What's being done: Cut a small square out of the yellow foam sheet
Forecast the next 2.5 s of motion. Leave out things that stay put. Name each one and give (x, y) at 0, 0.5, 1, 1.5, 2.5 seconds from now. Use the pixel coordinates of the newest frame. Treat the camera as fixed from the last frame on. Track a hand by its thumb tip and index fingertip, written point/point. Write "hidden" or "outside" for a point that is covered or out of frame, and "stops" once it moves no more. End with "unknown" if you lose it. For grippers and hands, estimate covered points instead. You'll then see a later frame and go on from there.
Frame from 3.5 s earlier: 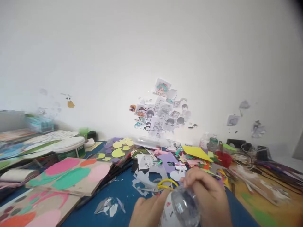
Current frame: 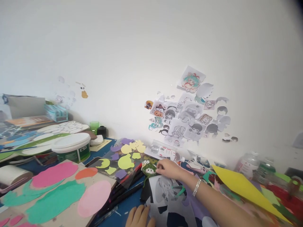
green-haired character cutout: (149, 168) (150, 166) (149, 165) (152, 172) (163, 170)
right hand: (156, 171)/(157, 169) (151, 164)/(152, 162) (148, 166)/(149, 162) (154, 175)/(154, 170) (166, 165)/(167, 161)

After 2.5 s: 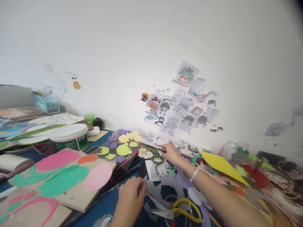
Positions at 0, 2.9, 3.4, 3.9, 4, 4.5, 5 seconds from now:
purple pigtail hair cutout: (197, 197) outside (237, 225) outside outside outside outside
right hand: (161, 151)/(162, 148) outside outside outside outside outside outside

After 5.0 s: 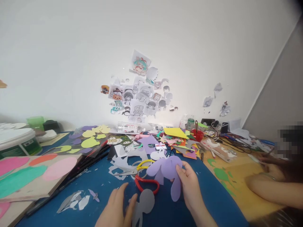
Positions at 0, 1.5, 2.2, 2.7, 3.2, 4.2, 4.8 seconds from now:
purple pigtail hair cutout: (169, 169) (116, 192) (114, 202) (113, 212) (108, 211) outside (54, 209)
grey paper body cutout: (144, 206) (143, 207) (175, 131) hidden hidden hidden hidden
left hand: (136, 186)/(130, 180) (111, 190)/(110, 187) unknown
right hand: (176, 165)/(174, 164) (148, 210)/(146, 195) (176, 135)/(176, 135) (134, 199)/(130, 195) (127, 201)/(128, 197) (99, 206)/(94, 200) (98, 203)/(99, 189)

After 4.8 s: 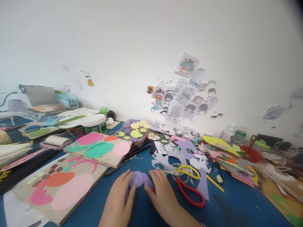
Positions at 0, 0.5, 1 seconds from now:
scissors with red and yellow handles: (185, 180) (184, 175) (184, 174)
left hand: (136, 186)/(134, 172) (153, 215)/(159, 187) (180, 220)/(176, 189)
right hand: (148, 187)/(147, 174) (182, 190)/(176, 174) (183, 187)/(179, 174)

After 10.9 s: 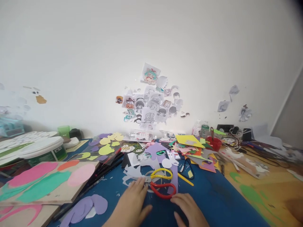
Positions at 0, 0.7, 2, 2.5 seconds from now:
slim grey pen: hidden hidden (113, 169) (142, 148)
left hand: (150, 206)/(150, 185) (142, 181)/(139, 176) (129, 169)/(130, 164) (145, 155)/(144, 149)

